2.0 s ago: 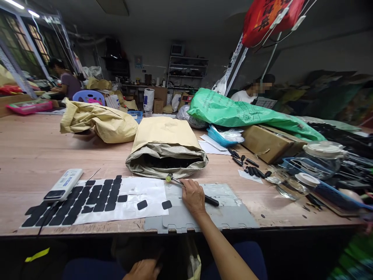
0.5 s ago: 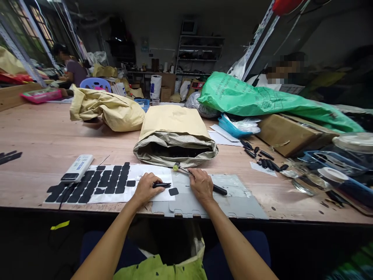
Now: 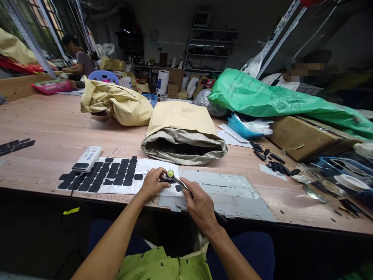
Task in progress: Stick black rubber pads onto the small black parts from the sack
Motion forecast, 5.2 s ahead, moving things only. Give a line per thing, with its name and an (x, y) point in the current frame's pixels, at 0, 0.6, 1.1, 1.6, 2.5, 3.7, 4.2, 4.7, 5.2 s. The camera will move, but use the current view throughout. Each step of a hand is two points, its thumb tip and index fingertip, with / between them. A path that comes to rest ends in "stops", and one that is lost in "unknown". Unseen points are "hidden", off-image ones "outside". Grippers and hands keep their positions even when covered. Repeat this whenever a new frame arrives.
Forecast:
small hammer with yellow head and black handle: (194, 195) (191, 196) (195, 195) (202, 189) (204, 182) (203, 181) (204, 182) (204, 185) (193, 192)
small black plastic part: (167, 180) (168, 180) (167, 179) (168, 180) (186, 242) hidden hidden hidden hidden
left hand: (169, 185)/(168, 176) (170, 183)/(167, 181) (170, 183)/(168, 180) (169, 182)/(167, 179) (182, 241)/(181, 239) (163, 146)/(161, 147) (167, 178)/(168, 176) stops
right hand: (187, 189)/(181, 177) (185, 189)/(178, 178) (187, 190)/(181, 178) (195, 181)/(189, 170) (197, 176)/(191, 167) (196, 176)/(191, 168) (195, 175)/(191, 168) (195, 176)/(190, 168) (185, 185)/(178, 177)

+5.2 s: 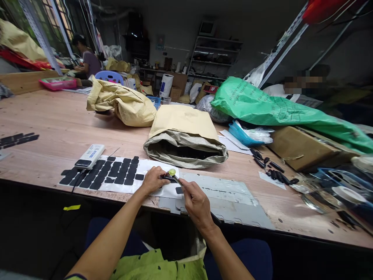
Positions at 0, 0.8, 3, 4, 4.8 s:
small hammer with yellow head and black handle: (194, 194) (204, 186) (204, 181) (199, 193) (203, 197)
left hand: (169, 181)/(168, 178) (168, 180)/(168, 178) (167, 152)/(168, 149) (171, 182)/(172, 179) (170, 182)/(172, 180)
right hand: (185, 187)/(179, 179) (196, 177)/(192, 170) (196, 174)/(194, 170) (189, 182)/(184, 176) (193, 186)/(189, 180)

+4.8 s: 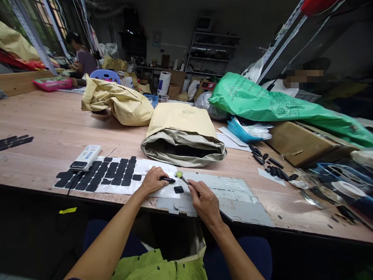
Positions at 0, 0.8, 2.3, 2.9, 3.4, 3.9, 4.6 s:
small hammer with yellow head and black handle: (201, 196) (205, 181) (204, 181) (204, 182) (195, 195) (197, 197) (202, 175)
small black plastic part: (167, 180) (175, 190) hidden hidden hidden hidden hidden
left hand: (168, 182)/(170, 179) (174, 194)/(175, 194) unknown
right hand: (191, 185)/(187, 180) (194, 173)/(192, 169) (194, 173)/(193, 169) (194, 173)/(192, 170) (185, 183)/(180, 175) (184, 185)/(179, 178) (191, 169)/(188, 165)

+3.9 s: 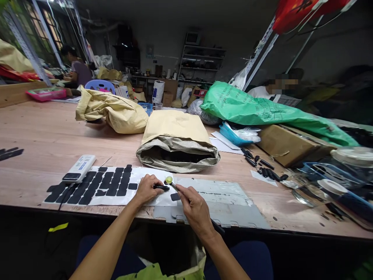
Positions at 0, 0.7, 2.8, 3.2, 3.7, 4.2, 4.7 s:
small hammer with yellow head and black handle: (194, 205) (198, 181) (197, 183) (198, 183) (198, 181) (197, 183) (198, 186)
small black plastic part: hidden hidden hidden (173, 170) (170, 176) (165, 188) (165, 186)
right hand: (181, 193)/(175, 185) (187, 175)/(184, 172) stops

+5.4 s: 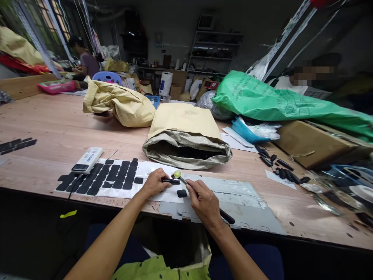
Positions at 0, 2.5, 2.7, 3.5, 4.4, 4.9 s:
small hammer with yellow head and black handle: (203, 198) (208, 178) (207, 178) (207, 179) (209, 180) (199, 195)
small black plastic part: hidden hidden hidden (171, 165) (168, 182) (169, 181)
left hand: (171, 185)/(170, 181) (171, 149)/(171, 145) (171, 154)/(172, 152) (167, 167)/(175, 156) (173, 186)/(169, 181) (172, 186)/(168, 183)
right hand: (188, 186)/(185, 181) (196, 172)/(195, 170) (195, 172)/(194, 170) (195, 172)/(195, 170) (195, 169)/(194, 167) (182, 185)/(178, 178)

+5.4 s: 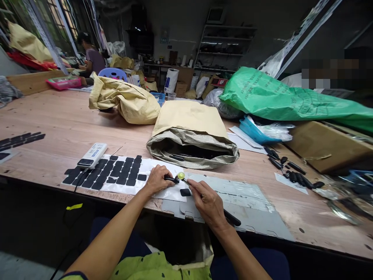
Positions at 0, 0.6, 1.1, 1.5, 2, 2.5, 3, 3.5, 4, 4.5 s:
small hammer with yellow head and black handle: (208, 199) (210, 177) (208, 177) (208, 178) (208, 177) (209, 177) (208, 178) (211, 179) (200, 191) (208, 190)
small black plastic part: (171, 180) (173, 180) (183, 248) hidden hidden hidden hidden hidden hidden hidden
left hand: (174, 183)/(172, 180) (175, 183)/(174, 179) (185, 254)/(189, 246) (171, 240)/(177, 228) (197, 200)/(198, 199) (171, 151)/(169, 149) (174, 182)/(175, 177) stops
right hand: (193, 185)/(188, 178) (195, 171)/(194, 169) (194, 171)/(194, 169) (195, 171)/(194, 169) (194, 171)/(194, 169) (195, 171)/(194, 169) (195, 171)/(194, 169) (195, 171)/(193, 170) (186, 181)/(182, 178) (193, 179)/(189, 176)

